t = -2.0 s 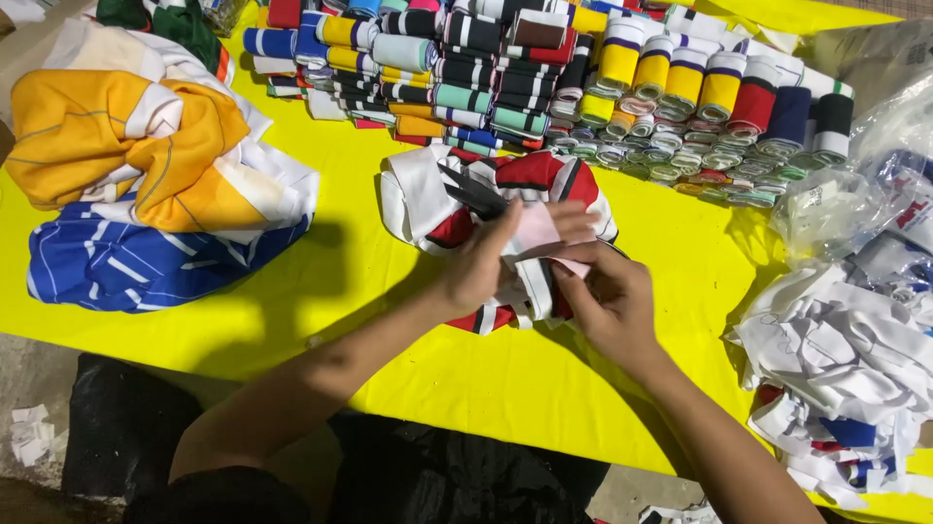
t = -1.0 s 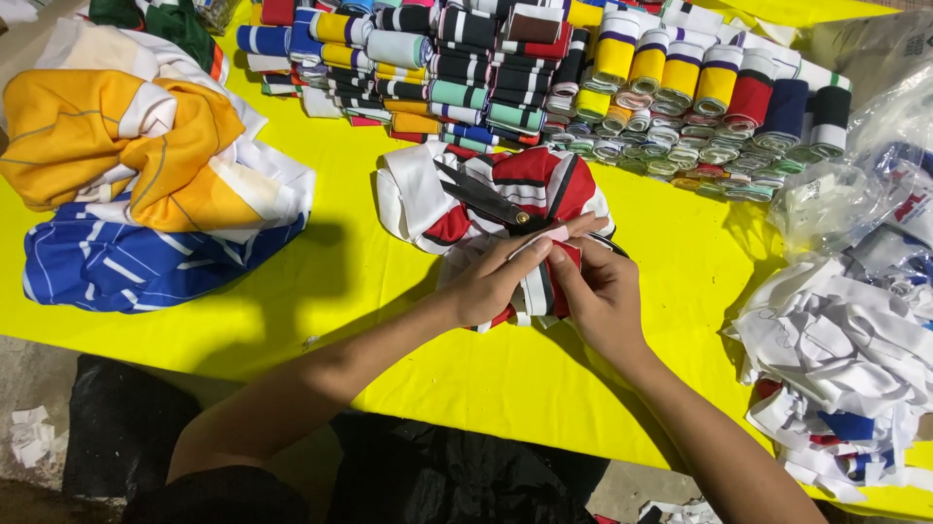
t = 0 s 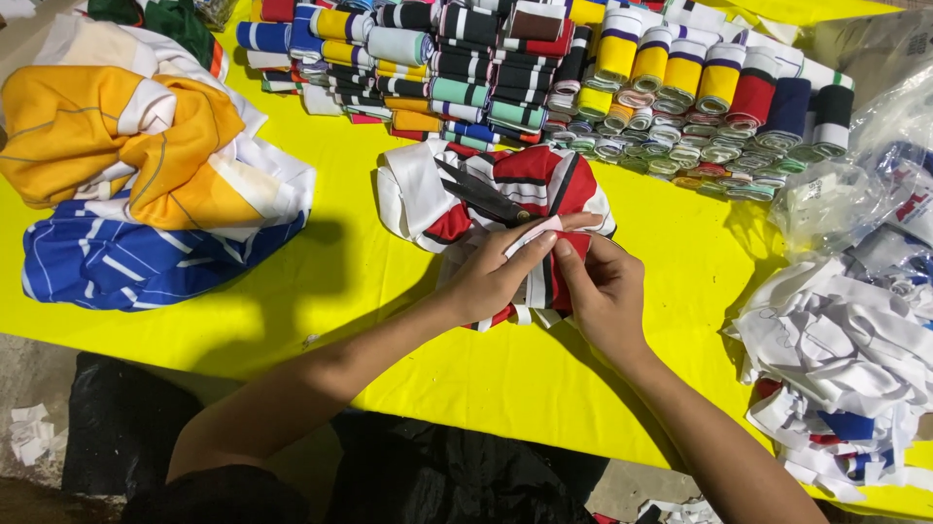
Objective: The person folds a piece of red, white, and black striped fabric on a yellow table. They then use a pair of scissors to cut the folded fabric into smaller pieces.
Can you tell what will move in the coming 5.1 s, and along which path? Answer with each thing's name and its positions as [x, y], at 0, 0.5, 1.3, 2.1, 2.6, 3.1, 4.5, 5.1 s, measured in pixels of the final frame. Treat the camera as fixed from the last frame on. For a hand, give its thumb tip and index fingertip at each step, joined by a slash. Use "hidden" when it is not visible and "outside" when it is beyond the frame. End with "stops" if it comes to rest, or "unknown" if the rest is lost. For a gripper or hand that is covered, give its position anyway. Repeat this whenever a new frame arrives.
red, black and white striped fabric strip: [551, 268] [553, 268] [554, 265] [551, 269] [475, 207] [494, 211] [567, 257] [526, 233]
left hand: [570, 227]/[592, 209] [578, 231]/[599, 214] [586, 250]/[607, 227] [557, 223]/[597, 228] [377, 121]/[429, 101] [371, 122]/[416, 104] [567, 251]/[595, 207] [508, 183]/[550, 163]
right hand: [565, 243]/[551, 248] [560, 244]/[551, 241] [552, 253]/[546, 243] [547, 257]/[548, 285] [551, 256]/[573, 291] [585, 274]/[609, 292] [569, 257]/[570, 255] [564, 292]/[568, 288]

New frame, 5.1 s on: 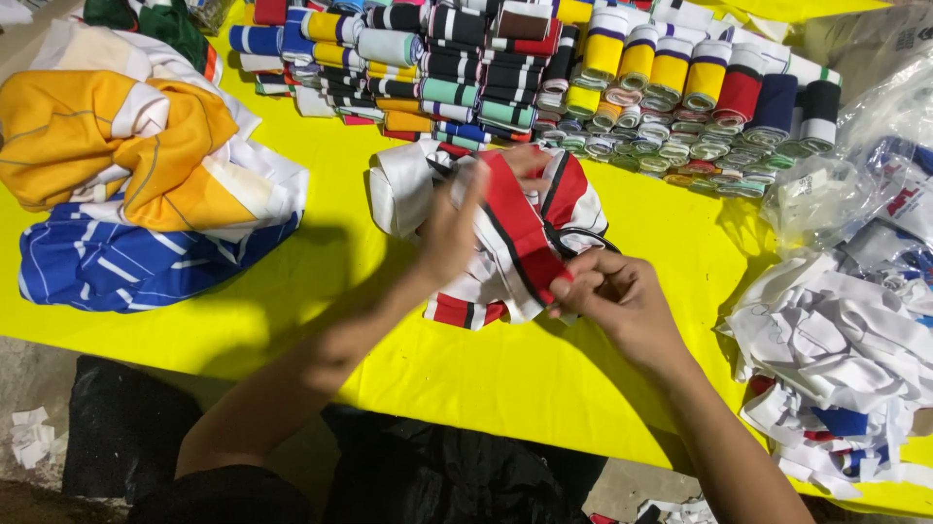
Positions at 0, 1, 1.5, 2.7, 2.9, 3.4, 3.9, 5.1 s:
red, black and white striped fabric strip: [516, 230] [532, 248] [528, 275] stops
left hand: [495, 180]/[537, 160] [548, 144]/[589, 161] [547, 205]/[585, 193] [534, 219]/[542, 213] [523, 217]/[530, 221] [520, 216]/[538, 226] [527, 222]/[540, 180] [520, 217]/[544, 209]
right hand: [555, 289]/[559, 285] [567, 304]/[577, 304] [542, 228]/[550, 219] [563, 217]/[564, 210] [554, 230]/[555, 218] [550, 230]/[549, 222] [545, 230]/[548, 207] [553, 222]/[555, 206]

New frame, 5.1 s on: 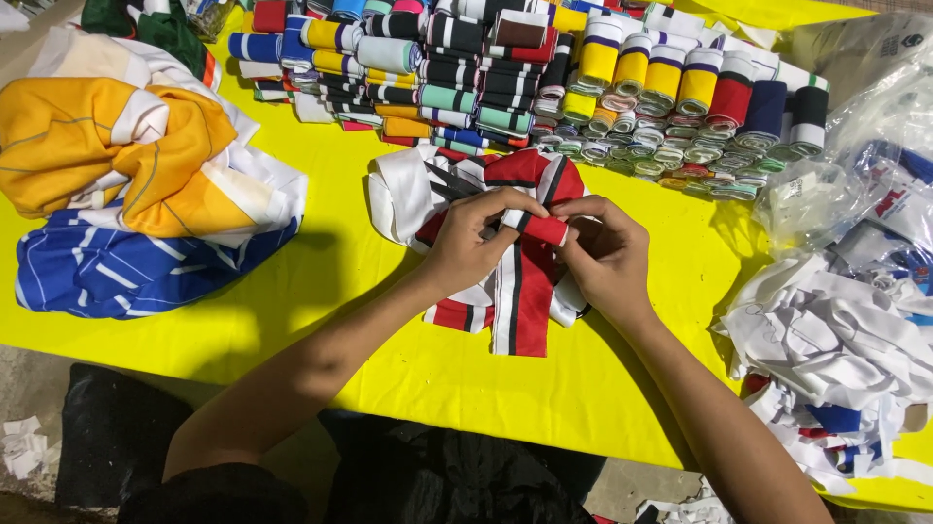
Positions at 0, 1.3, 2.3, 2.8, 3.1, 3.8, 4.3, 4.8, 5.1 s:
red, black and white striped fabric strip: [528, 274] [529, 273] [530, 270] [533, 270] [533, 267] [543, 254] [541, 248] [540, 244] [538, 240]
left hand: [519, 222]/[543, 214] [539, 226]/[544, 204] [533, 217]/[544, 197] [539, 227]/[546, 220] [540, 226]/[546, 181] [527, 218]/[549, 218] [538, 225]/[547, 181] [535, 220]/[556, 191] [536, 223]/[546, 185]
right hand: [552, 227]/[554, 210] [562, 220]/[562, 211] [556, 224]/[560, 205] [560, 220]/[558, 204] [558, 221]/[558, 209] [567, 222]/[564, 206] [560, 222]/[561, 206] [564, 216]/[554, 170] [555, 220]/[551, 202]

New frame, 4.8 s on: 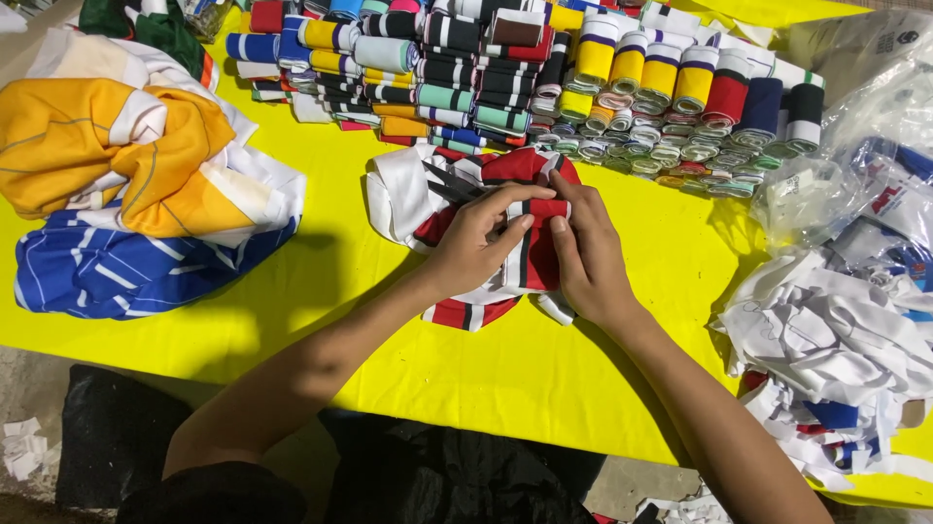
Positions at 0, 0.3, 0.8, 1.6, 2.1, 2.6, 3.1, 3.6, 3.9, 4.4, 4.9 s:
red, black and white striped fabric strip: [536, 243] [534, 240] [540, 236] [536, 239] [537, 236] [542, 226] [540, 220] [543, 223] [539, 222] [542, 205] [544, 212]
left hand: [532, 219]/[553, 191] [533, 222]/[542, 184] [538, 225]/[541, 183] [532, 224]/[552, 206] [524, 223]/[541, 221] [541, 230]/[551, 180] [541, 227]/[542, 178] [528, 224]/[542, 211] [515, 226]/[539, 212] [538, 220]/[537, 176] [534, 215]/[537, 192]
right hand: [560, 215]/[550, 169] [552, 219]/[548, 202] [563, 213]/[561, 201] [562, 221]/[546, 195] [591, 213]/[555, 209] [559, 220]/[568, 189] [550, 223]/[553, 203] [558, 224]/[554, 203] [564, 227]/[552, 208] [560, 218]/[578, 174] [557, 219]/[566, 199]

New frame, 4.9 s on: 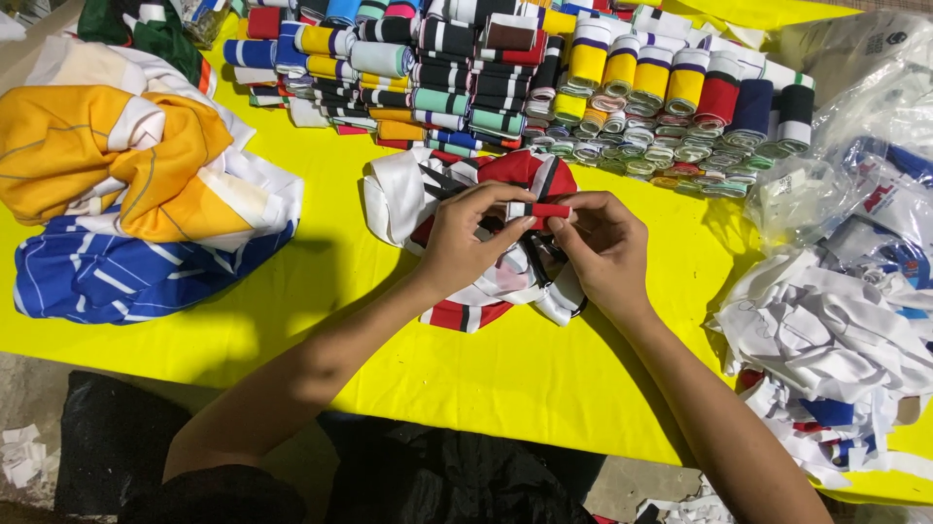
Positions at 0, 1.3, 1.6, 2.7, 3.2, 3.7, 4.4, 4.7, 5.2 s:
red, black and white striped fabric strip: [539, 214] [791, 111] [814, 99] [805, 94] [809, 94] [805, 94] [804, 98] [796, 103] [796, 103]
black scissors: [525, 236] [525, 236] [525, 236] [525, 236] [525, 236] [525, 236] [525, 236] [525, 236] [560, 222]
left hand: [529, 217]/[532, 194] [743, 165]/[752, 149] [750, 160]/[754, 124] [719, 196]/[764, 107] [725, 191]/[752, 104] [740, 195]/[757, 105] [725, 202]/[754, 113] [641, 210]/[639, 210] [517, 213]/[524, 175]
right hand: [552, 221]/[560, 200] [791, 97]/[795, 83] [802, 70]/[816, 50] [774, 132]/[780, 118] [787, 115]/[802, 98] [797, 114]/[800, 103] [765, 137]/[807, 88] [690, 184]/[696, 178] [572, 262]/[584, 237]

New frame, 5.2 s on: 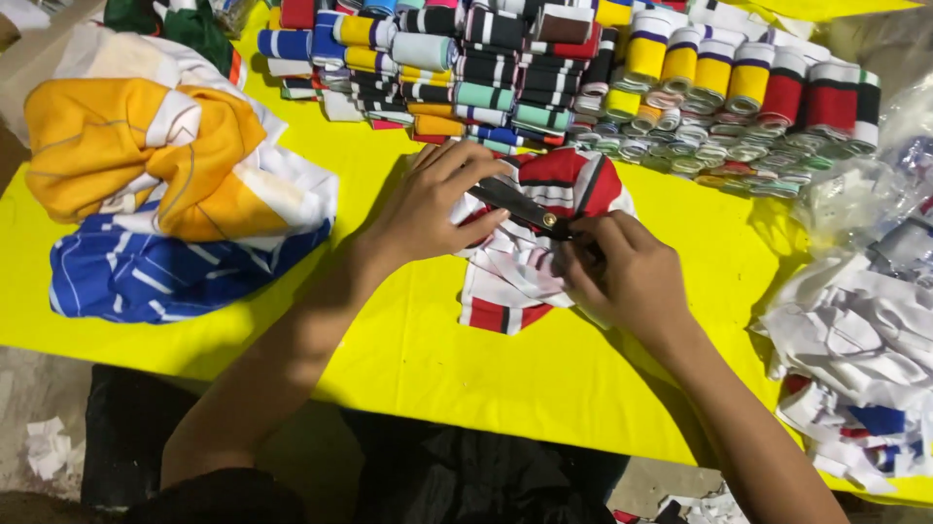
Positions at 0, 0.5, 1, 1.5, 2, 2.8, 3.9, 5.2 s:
black scissors: [548, 220] [513, 216] [498, 214] [524, 225] [558, 230] [495, 206] [469, 231] [505, 255]
crumpled red, white and black fabric: [518, 240] [481, 232] [469, 232] [466, 227] [471, 232] [469, 221] [477, 221] [482, 223]
left hand: [504, 214]/[507, 175] [464, 250]/[460, 212] [429, 201]/[430, 195] [381, 166]/[387, 164] [429, 228]/[417, 211] [522, 305]/[526, 289] [518, 305]/[521, 301] [530, 343]/[532, 340]
right hand: [565, 258]/[574, 231] [571, 289]/[579, 244] [560, 298]/[564, 243] [581, 305]/[584, 262] [591, 297]/[586, 280] [513, 305]/[520, 272] [512, 319]/[514, 271] [529, 332]/[533, 308]

